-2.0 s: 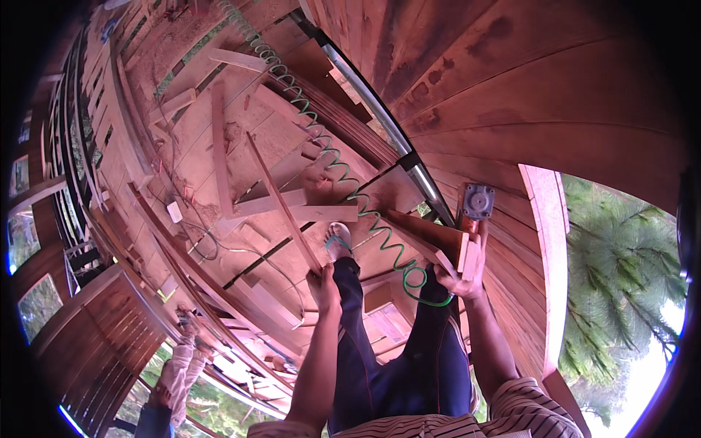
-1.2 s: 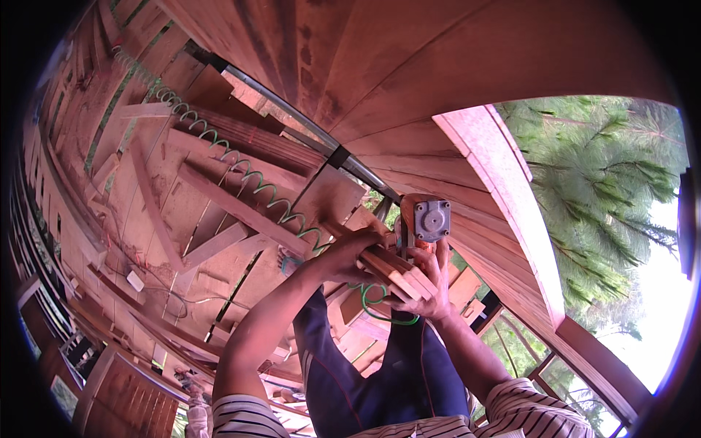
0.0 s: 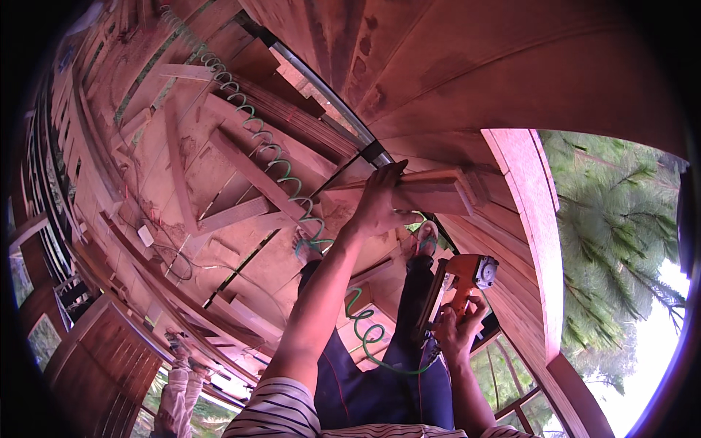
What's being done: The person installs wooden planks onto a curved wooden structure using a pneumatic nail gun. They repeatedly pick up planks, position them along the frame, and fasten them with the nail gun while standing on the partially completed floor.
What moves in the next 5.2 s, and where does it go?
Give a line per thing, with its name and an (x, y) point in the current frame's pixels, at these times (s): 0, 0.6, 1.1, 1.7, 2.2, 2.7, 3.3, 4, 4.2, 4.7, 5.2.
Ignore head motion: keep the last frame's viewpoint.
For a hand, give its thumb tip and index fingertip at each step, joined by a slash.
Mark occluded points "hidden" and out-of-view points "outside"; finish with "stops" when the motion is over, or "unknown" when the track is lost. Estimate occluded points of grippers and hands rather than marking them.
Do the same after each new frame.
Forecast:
orange pneumatic nail gun: (462, 285) (457, 334) (471, 351) (615, 328) (609, 308) (557, 225) (459, 183) (431, 184) (441, 170) (435, 160) (431, 155)
thin reddish wooden plank: (257, 174) (256, 178) (243, 184) hidden hidden (566, 152) (485, 137) (443, 150) stops
green coiled air hose: (370, 332) (336, 337) (323, 350) (548, 411) (575, 381) (509, 306) (398, 288) (390, 295) (422, 298) (426, 295) (418, 294)
left hand: (418, 214)/(402, 161) (301, 211)/(292, 220) (263, 228)/(250, 233) unknown
right hand: (447, 311)/(467, 297) (448, 348)/(455, 335) (458, 373)/(467, 354) (610, 352)/(607, 324) (610, 322)/(602, 305) (560, 224)/(553, 224) (462, 179)/(456, 180) (430, 178)/(426, 178) (439, 168)/(434, 168) (432, 164)/(429, 164) (428, 159)/(424, 159)

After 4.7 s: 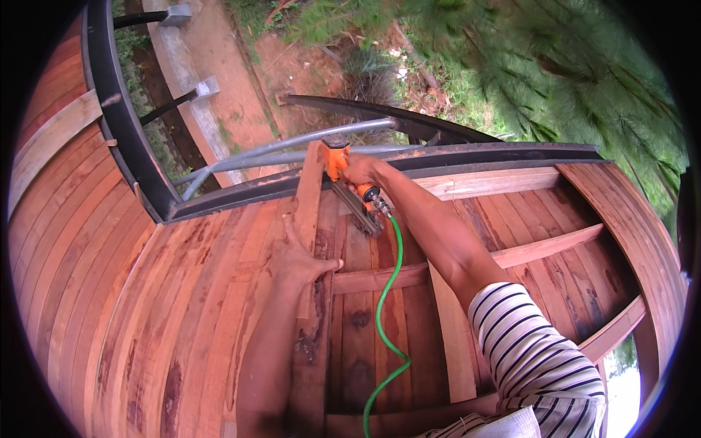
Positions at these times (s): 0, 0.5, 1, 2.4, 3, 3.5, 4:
orange pneumatic nail gun: (342, 166) (335, 166) (333, 168) (320, 248) (406, 205) (561, 231) (561, 246)
thin reddish wooden plank: (308, 214) (307, 215) (272, 224) (261, 236) (248, 264) (366, 294) (358, 295)
green coiled air hose: (403, 359) (402, 354) (412, 370) (423, 400) (400, 408) (465, 429) (456, 427)
left hand: (337, 266)/(282, 220) (337, 266)/(281, 219) (280, 231)/(276, 235) (266, 230)/(268, 234) (256, 282)/(241, 248) (377, 335)/(349, 311) (379, 325)/(350, 281)
right hand: (342, 180)/(341, 180) (335, 178)/(334, 180) (335, 183)/(331, 180) (345, 271)/(325, 246) (406, 237)/(396, 211) (560, 277)/(554, 234) (557, 286)/(550, 246)

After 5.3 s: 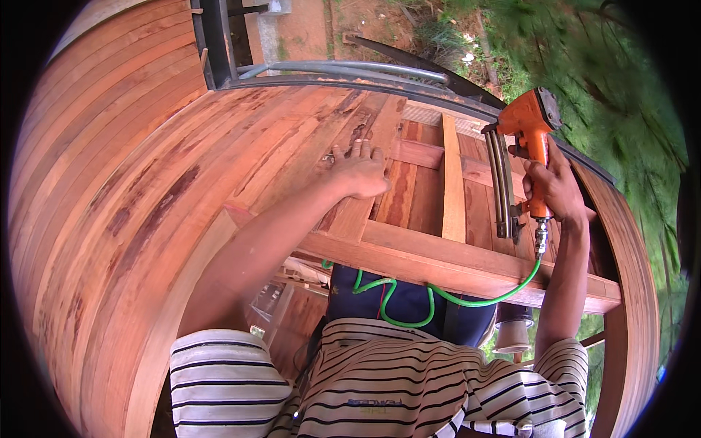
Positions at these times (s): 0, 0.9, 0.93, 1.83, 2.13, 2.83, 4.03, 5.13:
orange pneumatic nail gun: (530, 134) (511, 136) (512, 135) (490, 154) (488, 158) (411, 177) (385, 172) (448, 62)
thin reddish wooden plank: (373, 158) (376, 160) (377, 160) (385, 148) (385, 149) (382, 155) (375, 146) (372, 160)
green coiled air hose: (429, 290) (427, 296) (427, 297) (413, 312) (415, 311) (418, 311) (408, 314) (433, 255)
left hand: (383, 181)/(372, 146) (385, 185)/(375, 152) (385, 184)/(375, 152) (390, 177)/(382, 148) (390, 177)/(379, 147) (397, 188)/(388, 147) (384, 170)/(386, 157) (397, 153)/(385, 125)
right hand: (531, 162)/(527, 135) (514, 175)/(510, 143) (513, 176)/(509, 142) (496, 218)/(485, 165) (493, 221)/(485, 174) (444, 226)/(424, 183) (413, 223)/(393, 193) (444, 72)/(444, 70)

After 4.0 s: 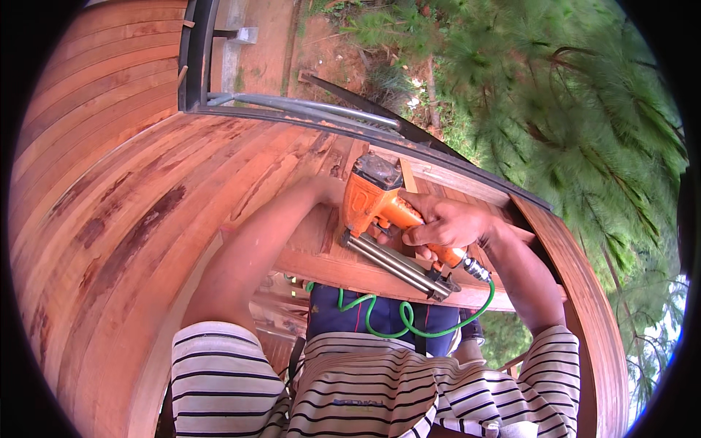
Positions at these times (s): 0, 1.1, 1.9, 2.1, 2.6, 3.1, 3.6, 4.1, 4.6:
orange pneumatic nail gun: (383, 204) (413, 113) (379, 130) (379, 124) (387, 123) (380, 148) (378, 147) (373, 144) (385, 120)
green coiled air hose: (406, 313) (397, 278) (383, 277) (385, 273) (391, 281) (402, 268) (395, 264) (397, 258) (427, 265)
left hand: (355, 205)/(354, 194) (361, 191)/(350, 165) unknown
right hand: (407, 242)/(387, 221) (408, 122)/(408, 119) (379, 139)/(378, 141) (377, 135)/(373, 136) (383, 135)/(379, 131) (396, 168)/(379, 155) (390, 171)/(381, 168) (386, 167)/(376, 160) (392, 133)/(386, 125)

